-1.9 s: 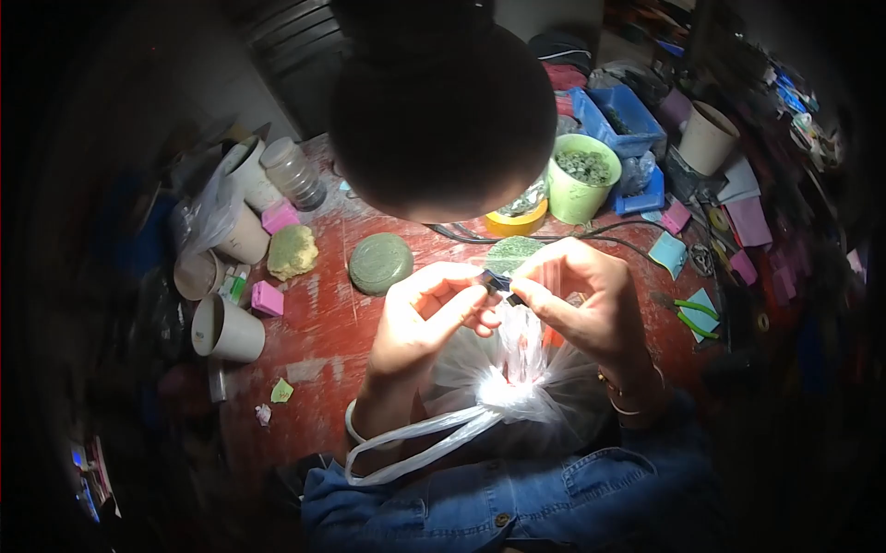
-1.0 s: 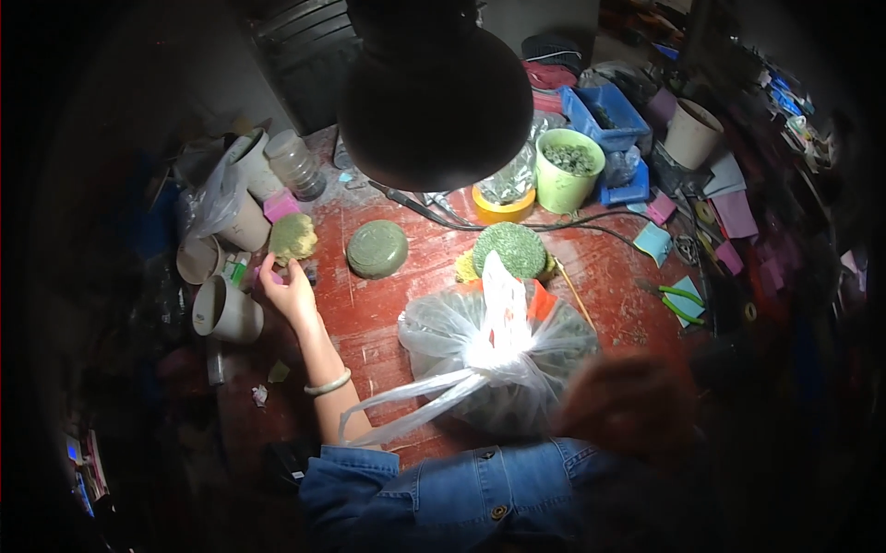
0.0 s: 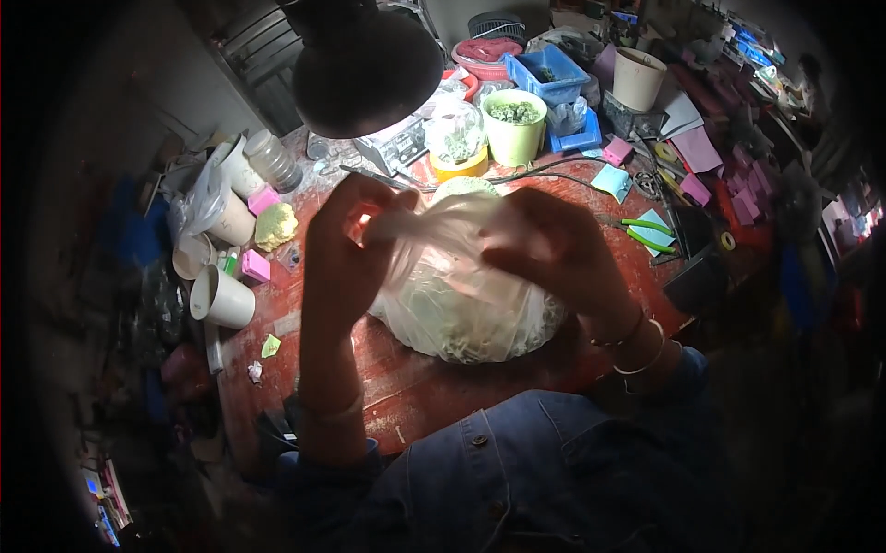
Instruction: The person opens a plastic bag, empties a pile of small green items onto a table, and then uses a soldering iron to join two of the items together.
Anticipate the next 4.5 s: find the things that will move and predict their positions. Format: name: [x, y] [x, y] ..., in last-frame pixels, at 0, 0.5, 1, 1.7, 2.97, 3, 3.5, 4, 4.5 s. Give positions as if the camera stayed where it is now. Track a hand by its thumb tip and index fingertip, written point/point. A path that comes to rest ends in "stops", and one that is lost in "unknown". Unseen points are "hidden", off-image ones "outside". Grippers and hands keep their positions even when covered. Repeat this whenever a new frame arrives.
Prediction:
large translucent plastic bag with red print: [464, 283] [455, 317] [405, 314] [476, 288] [491, 346] [489, 347] [486, 346] [362, 322] [422, 303]
pile of small green pieces: [468, 315] [468, 315] [468, 315] [486, 272] [496, 325] [494, 326] [490, 321] [373, 331] [418, 314]
left hand: [407, 216]/[397, 209] [352, 369]/[348, 352] [500, 402]/[554, 378] [413, 352]/[439, 229] [408, 389]/[391, 328] [412, 390]/[393, 331] [418, 385]/[412, 340] [264, 310]/[282, 291] [430, 267]/[421, 216]
right hand: [486, 266]/[494, 237] [535, 322]/[525, 282] [512, 347]/[488, 311] [572, 298]/[526, 220] [586, 369]/[565, 287] [585, 371]/[567, 288] [550, 358]/[560, 285] [430, 382]/[425, 319] [405, 388]/[395, 391]

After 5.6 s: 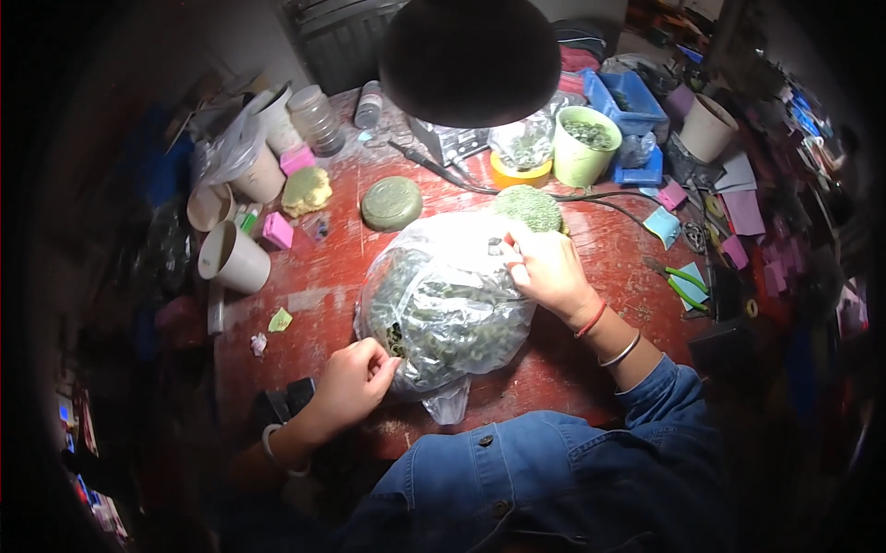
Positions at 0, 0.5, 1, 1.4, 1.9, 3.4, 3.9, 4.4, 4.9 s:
large translucent plastic bag with red print: [443, 307] [456, 310] [457, 320] stops
roll of yellow tape: [521, 169] [521, 169] [521, 169] [521, 169] [522, 167] [544, 190] [543, 185] [463, 270] [509, 319]
strip of yellow tape: hidden hidden hidden hidden hidden hidden hidden [412, 281] [376, 342]
small clear bag of green pieces: [523, 141] [523, 141] [513, 151] [532, 132] [535, 113] [535, 137] stops
left hand: [396, 362]/[383, 364] [364, 318]/[358, 322] [464, 216]/[457, 205] [506, 185]/[498, 183] [498, 182]/[494, 167] [499, 215]/[500, 215] [494, 210]/[495, 203] [398, 290]/[387, 296] [301, 359]/[286, 359]
right hand: [510, 256]/[508, 244] [552, 237]/[556, 234] [496, 139]/[526, 103] [539, 84]/[542, 88] [552, 50]/[555, 51] [538, 203]/[558, 176] [560, 191]/[562, 178] [516, 271]/[488, 236] [538, 311]/[527, 282]

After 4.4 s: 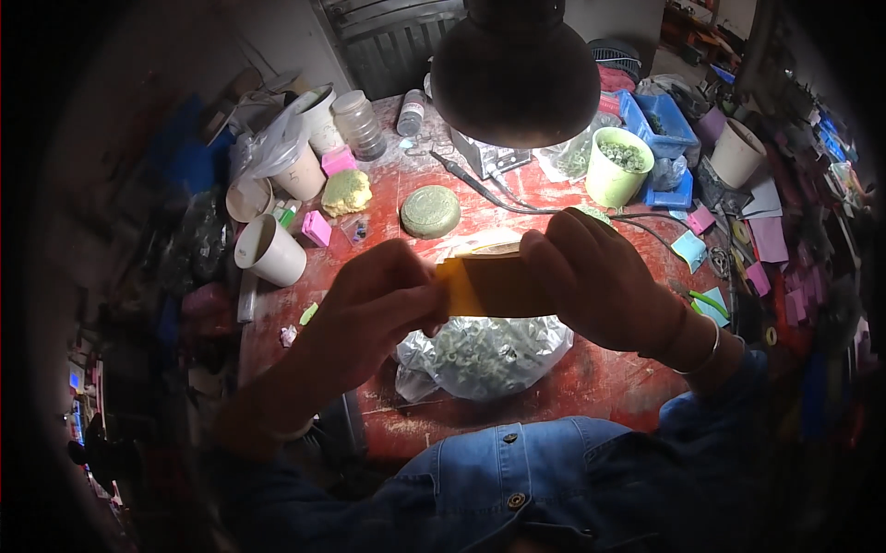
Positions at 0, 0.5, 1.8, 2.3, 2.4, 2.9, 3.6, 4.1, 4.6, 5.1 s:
large translucent plastic bag with red print: [485, 339] [485, 339] [485, 339] [485, 339] [485, 339] [483, 331] [469, 335] [472, 326] [485, 344] [488, 345]
roll of yellow tape: [501, 279] [540, 328] [481, 267] [475, 282] [475, 281] [478, 276] [522, 257] [594, 305] [638, 362] [624, 351]
strip of yellow tape: [451, 286] [414, 340] [416, 303] [408, 314] [409, 313] [435, 302] [437, 294] [494, 365] [535, 379] [564, 400]
left hand: [438, 294]/[427, 299] [339, 351]/[324, 349] [376, 313]/[375, 320] [385, 327]/[376, 324] [380, 328]/[363, 316] [436, 298]/[420, 276] [433, 303]/[426, 298] [406, 385]/[399, 381] [417, 393]/[428, 390] [424, 418]/[411, 418]
right hand: [548, 285]/[525, 249] [566, 324]/[558, 296] [502, 248]/[488, 230] [489, 261]/[476, 247] [487, 259]/[478, 246] [489, 263]/[486, 253] [521, 322]/[536, 255] [585, 337]/[615, 336] [631, 373]/[632, 373] [637, 364]/[640, 370]

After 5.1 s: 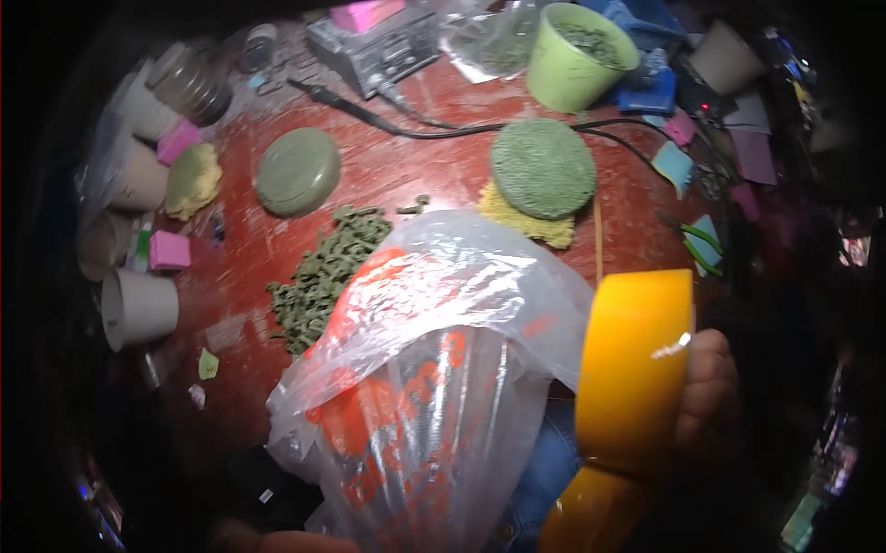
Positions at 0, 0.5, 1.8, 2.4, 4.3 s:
large translucent plastic bag with red print: [429, 366] [448, 383] [459, 475] [510, 433] [575, 418]
roll of yellow tape: [637, 373] [664, 259] [665, 271] stops
strip of yellow tape: [574, 518] hidden [354, 424] [476, 422] [492, 426]
left hand: outside [339, 499]/[327, 494] [328, 455]/[299, 417] [411, 445]/[388, 439] [532, 456]/[548, 406]
right hand: [661, 403]/[659, 399] [654, 272]/[683, 293] [459, 380]/[415, 386] [569, 384]/[553, 383] unknown

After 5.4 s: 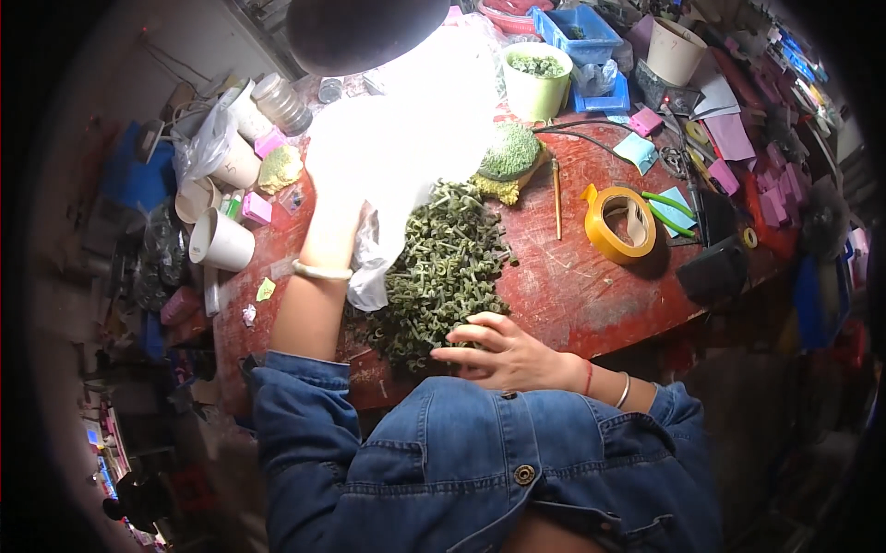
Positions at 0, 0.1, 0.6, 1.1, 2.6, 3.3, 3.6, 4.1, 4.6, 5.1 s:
large translucent plastic bag with red print: [408, 145] [398, 148] [262, 184] [252, 207] [270, 188] stops
pile of small green pieces: [436, 274] [436, 274] [416, 254] [420, 255] [431, 258] stops
black box with white label: [278, 379] [278, 379] [278, 379] [278, 379] [278, 379] [283, 377] [271, 363] [265, 350] stops
black desk lamp: [367, 25] [367, 25] [367, 25] [367, 25] [367, 25] [367, 25] [367, 25] [367, 25] [365, 20] [279, 45]
thin wooden-handled tool: [556, 198] [556, 198] [556, 198] [556, 198] [556, 198] [556, 198] [556, 198] [554, 187] [557, 179] [561, 184]
left hand: [341, 126]/[353, 112] [319, 131]/[336, 115] [231, 173]/[252, 154] [238, 236]/[248, 237] outside [328, 394]/[286, 362] [296, 377]/[270, 343] [306, 282]/[292, 249] [330, 82]/[337, 74] [243, 106]/[249, 95]
right hand: [475, 384]/[451, 378] [460, 379]/[436, 373] [480, 326]/[463, 313] [510, 330]/[490, 294] [523, 311]/[516, 282] [542, 297]/[530, 269] [554, 274]/[545, 248] [566, 240]/[554, 224] [541, 233]/[533, 224] [547, 231]/[538, 221]

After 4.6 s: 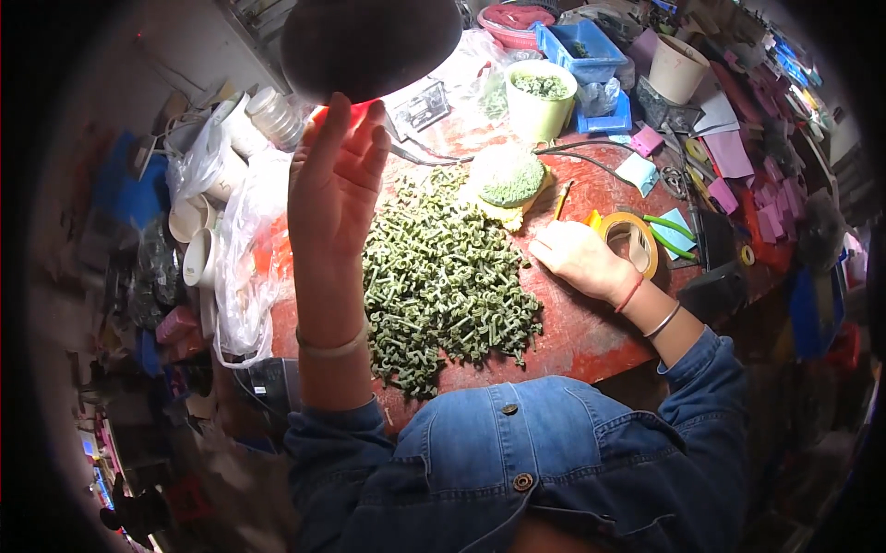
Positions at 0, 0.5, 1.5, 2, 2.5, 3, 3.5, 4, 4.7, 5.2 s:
black desk lamp: [371, 39] [276, 62] [279, 95] stops
thin wooden-handled tool: [561, 205] [565, 209] [561, 227] [500, 286] [513, 285] [526, 263] [534, 260] [537, 254] [525, 263] [506, 278]
single small green piece: hidden hidden hidden [446, 257] [448, 266] [448, 270] [455, 268] [459, 270] [447, 266] [458, 272]
left hand: [333, 107]/[339, 97] [238, 126]/[244, 114] [448, 242]/[449, 238] [437, 273]/[434, 254] [451, 280]/[442, 255] [449, 280]/[445, 259] [450, 283]/[445, 261] [453, 284]/[451, 264] [436, 278]/[442, 256] [455, 291]/[459, 269]
right hand: [544, 259]/[536, 250] [550, 256]/[541, 246] [533, 222]/[532, 219] [464, 276]/[459, 247] [470, 266]/[476, 259] [480, 273]/[471, 259] [478, 270]/[476, 253] [481, 268]/[479, 254] [489, 261]/[485, 243] [477, 272]/[473, 246]

